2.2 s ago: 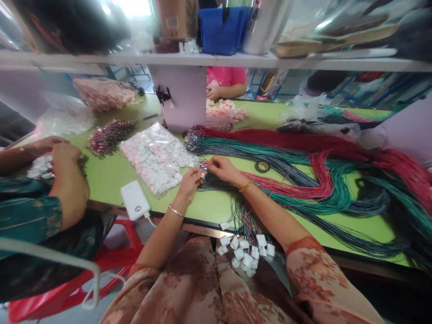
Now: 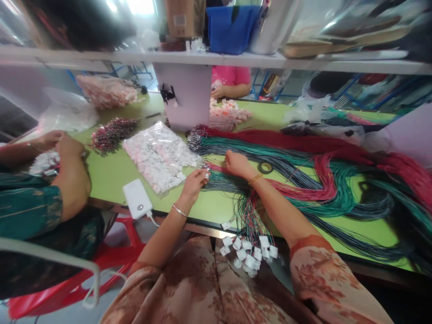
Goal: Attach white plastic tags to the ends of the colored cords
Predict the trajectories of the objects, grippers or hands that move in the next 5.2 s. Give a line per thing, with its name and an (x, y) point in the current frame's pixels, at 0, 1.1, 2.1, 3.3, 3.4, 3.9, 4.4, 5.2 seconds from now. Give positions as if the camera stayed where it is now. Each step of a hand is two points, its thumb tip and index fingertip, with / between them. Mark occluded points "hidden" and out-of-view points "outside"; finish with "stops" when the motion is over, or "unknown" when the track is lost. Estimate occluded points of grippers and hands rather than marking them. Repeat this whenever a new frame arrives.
black tape roll: (265, 167) (265, 167) (263, 167) (227, 186) (227, 186) (234, 184) (230, 175) (231, 193)
left hand: (208, 173)/(207, 173) (208, 172)/(205, 173) (230, 189)/(229, 193) (223, 179)/(219, 184) (225, 179)/(218, 184) (226, 182)/(222, 185) (229, 188)/(229, 193) (223, 185)/(220, 188)
right hand: (226, 161)/(226, 160) (210, 176)/(213, 178) (256, 169)/(255, 171) (227, 192)/(229, 190) (227, 191)/(229, 189) (235, 177)/(235, 177) (225, 179)/(226, 181) (226, 183)/(230, 191)

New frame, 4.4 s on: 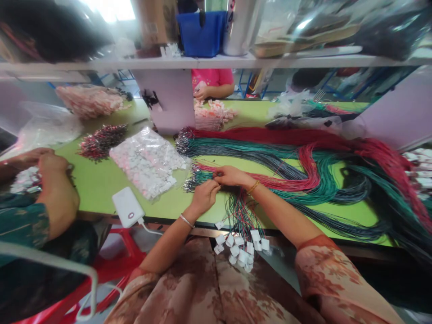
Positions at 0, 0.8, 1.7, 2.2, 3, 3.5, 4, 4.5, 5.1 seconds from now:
black tape roll: (219, 175) (219, 193) (224, 265) (241, 157) (247, 161) stops
white plastic tag: hidden hidden hidden hidden hidden (184, 168) (181, 166) (194, 173) (198, 176)
left hand: (219, 188)/(219, 192) (213, 185)/(210, 188) (215, 182)/(212, 187) (236, 217)/(236, 217) (186, 170)/(188, 172) (184, 173)/(184, 172) (183, 167)/(182, 163) (193, 171)/(194, 167) (201, 175)/(199, 174)
right hand: (215, 179)/(216, 181) (215, 182)/(220, 191) (219, 253)/(215, 251) (241, 161)/(240, 154) (210, 188)/(210, 187) (211, 185)/(210, 186) (204, 180)/(208, 182) (203, 177)/(205, 179) (203, 180)/(206, 185)

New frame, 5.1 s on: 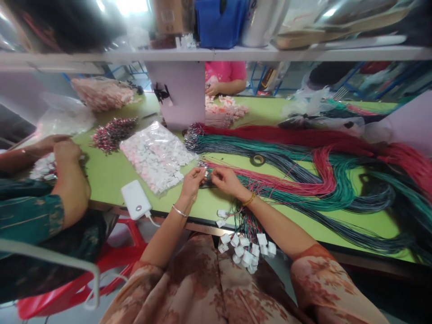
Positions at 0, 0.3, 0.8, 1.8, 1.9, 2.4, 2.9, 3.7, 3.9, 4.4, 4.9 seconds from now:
right hand: (210, 178)/(213, 183) (212, 174)/(213, 178) (219, 168)/(219, 169) (208, 171)/(210, 172) (209, 173)/(211, 174) (209, 173)/(213, 178) (208, 175)/(211, 180) (207, 170)/(210, 172) (209, 173)/(215, 177) (212, 175)/(218, 179) (210, 177)/(216, 182)

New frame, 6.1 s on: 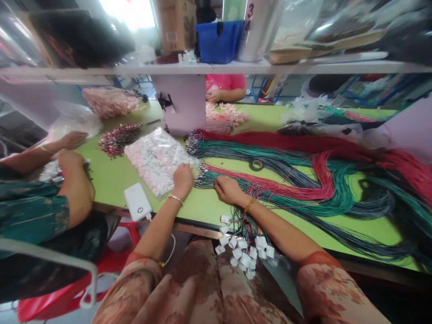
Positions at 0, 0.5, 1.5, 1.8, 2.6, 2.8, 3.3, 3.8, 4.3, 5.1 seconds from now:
white plastic tag: hidden (190, 169) (204, 175) (204, 175) (205, 179) (201, 178) (202, 177) (200, 175) (203, 178) (202, 178)
left hand: (194, 169)/(195, 170) (194, 170)/(194, 168) (207, 174)/(206, 173) (207, 172)/(206, 173) (208, 176)/(207, 176) (204, 174)/(204, 176) (205, 174)/(203, 174) (202, 173)/(199, 172) (207, 174)/(205, 175) (206, 174)/(205, 176)
right hand: (216, 186)/(216, 186) (215, 183)/(218, 184) (211, 178)/(213, 183) (209, 177)/(212, 183) (209, 180)/(211, 186) (217, 176)/(217, 178) (213, 171)/(215, 174) (209, 175)/(213, 179) (208, 178)/(212, 183) (209, 160)/(208, 162)

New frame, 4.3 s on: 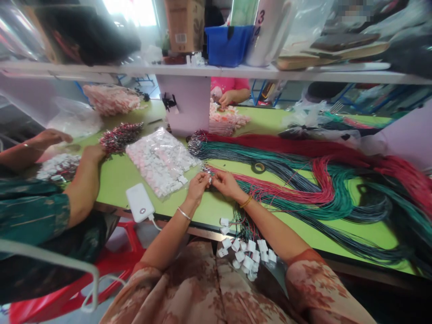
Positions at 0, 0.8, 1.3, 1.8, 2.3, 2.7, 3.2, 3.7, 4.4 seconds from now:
white plastic tag: (209, 180) (208, 180) (209, 179) (212, 179) (212, 180) (213, 183) (204, 204) stops
left hand: (211, 176)/(208, 177) (210, 176)/(208, 177) (209, 175)/(208, 175) (212, 176)/(210, 177) (213, 177)/(214, 177) (215, 178)/(215, 179) (191, 172)/(188, 168) (189, 160)/(183, 157) (159, 135)/(153, 135)
right hand: (212, 180)/(215, 184) (211, 162)/(211, 164) (216, 178)/(220, 183) (216, 180)/(220, 184) (214, 181)/(218, 186) (215, 182)/(220, 186) (217, 186)/(221, 189) (217, 193)/(220, 194) (215, 198)/(216, 200)

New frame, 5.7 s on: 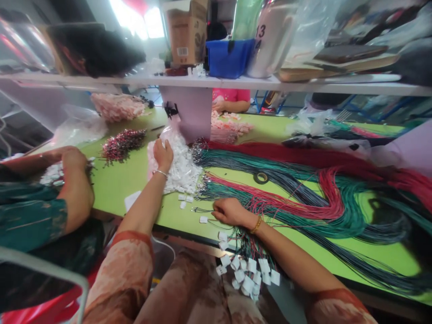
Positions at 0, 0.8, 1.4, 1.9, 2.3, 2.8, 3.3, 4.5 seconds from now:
white plastic tag: hidden (188, 206) (203, 179) (208, 183) (209, 185) (212, 188) (210, 188) (209, 188)
left hand: (167, 142)/(164, 141) (188, 211)/(188, 210) (204, 175)/(200, 175) (209, 181)/(208, 181) (211, 182)/(211, 183) (214, 184)/(214, 186) (214, 186)/(213, 188) (212, 185)/(209, 186)
right hand: (216, 213)/(218, 215) (212, 208)/(213, 210) (216, 185)/(216, 186) (215, 187)/(217, 190) (217, 188)/(219, 193) (214, 189)/(218, 195) (210, 191)/(216, 197) (210, 178)/(213, 181)

